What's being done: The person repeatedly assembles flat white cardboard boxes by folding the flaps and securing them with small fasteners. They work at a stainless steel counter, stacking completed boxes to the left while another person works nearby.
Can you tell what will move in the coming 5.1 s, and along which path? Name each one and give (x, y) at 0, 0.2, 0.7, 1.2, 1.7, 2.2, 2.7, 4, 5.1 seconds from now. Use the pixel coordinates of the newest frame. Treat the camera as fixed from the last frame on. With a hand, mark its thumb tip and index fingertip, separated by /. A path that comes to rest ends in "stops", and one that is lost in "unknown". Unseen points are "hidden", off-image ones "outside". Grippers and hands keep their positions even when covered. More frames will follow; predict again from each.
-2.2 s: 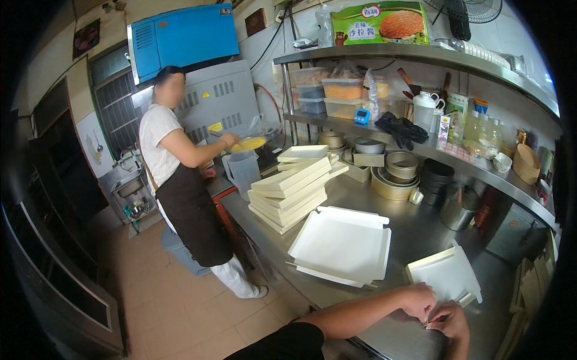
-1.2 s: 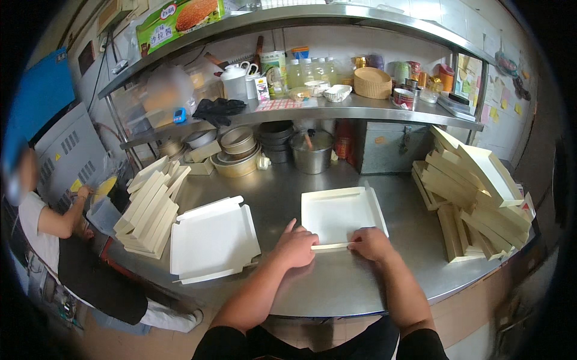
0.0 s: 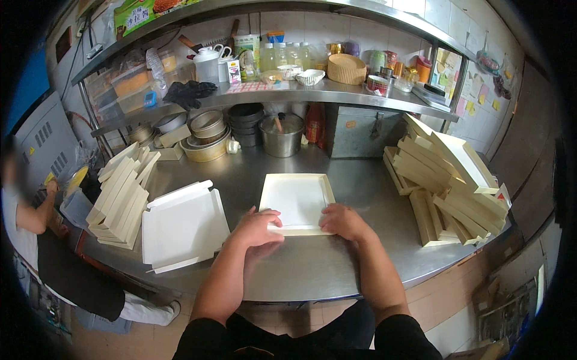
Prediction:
white cardboard box tray: (297, 203) (297, 200) (312, 196) (310, 195) (303, 199) (296, 201) (286, 204) (293, 203) (306, 189)
left hand: (278, 233)/(277, 226) (281, 230)/(279, 223) (289, 225)/(289, 223) (294, 225)/(296, 218) (292, 243)/(296, 229) (287, 246)/(289, 234) (289, 256)/(287, 243) (297, 250)/(292, 241) (305, 226)/(295, 220)
right hand: (324, 230)/(323, 223) (322, 231)/(322, 222) (311, 226)/(310, 221) (305, 230)/(303, 226) (305, 240)/(304, 235) (307, 244)/(305, 237) (307, 247)/(302, 238) (305, 247)/(301, 238) (311, 226)/(311, 212)

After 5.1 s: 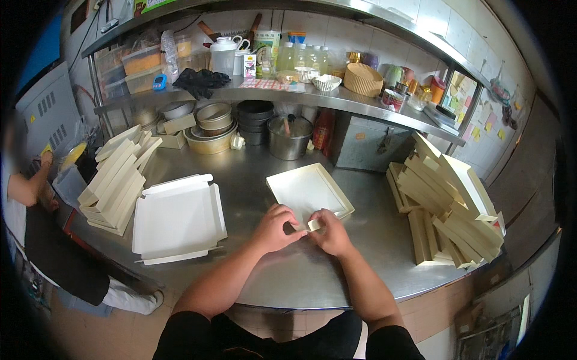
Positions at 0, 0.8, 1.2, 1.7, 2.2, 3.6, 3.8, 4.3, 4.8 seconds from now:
white cardboard box tray: (309, 195) (306, 207) (301, 212) (296, 210) (289, 211) (187, 143) (104, 139) (114, 154) (115, 148)
left hand: (304, 233)/(294, 226) (299, 247)/(301, 237) (301, 259)/(298, 252) (290, 252)/(289, 242) (285, 256)/(284, 245) (159, 187)/(156, 177) (88, 174)/(82, 167) (97, 176)/(93, 173) (189, 251)/(186, 245)
right hand: (309, 234)/(311, 219) (309, 252)/(310, 238) (308, 261)/(306, 245) (305, 259)/(306, 251) (299, 264)/(300, 254) (319, 214)/(321, 209) (312, 218)/(313, 214) (312, 220)/(313, 218) (308, 221)/(310, 219)

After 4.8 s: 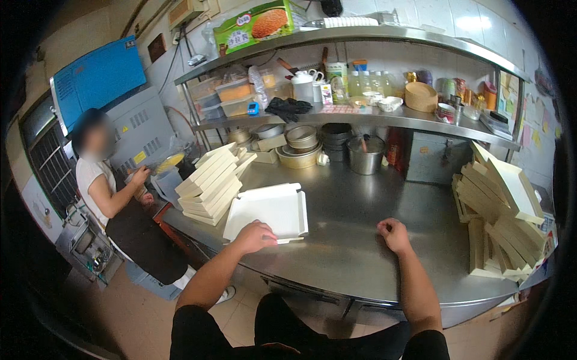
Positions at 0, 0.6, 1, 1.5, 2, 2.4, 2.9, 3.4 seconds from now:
flat white cardboard box blank: (268, 213) (268, 213) (270, 211) (271, 212) (270, 212) (270, 211) (280, 200) (367, 205)
left hand: (273, 242)/(273, 237) (274, 240)/(274, 237) (273, 242)/(274, 238) (275, 243)/(275, 239) (274, 239)/(274, 238) (275, 235)/(273, 232) (287, 220)/(289, 216) (378, 228)/(381, 225)

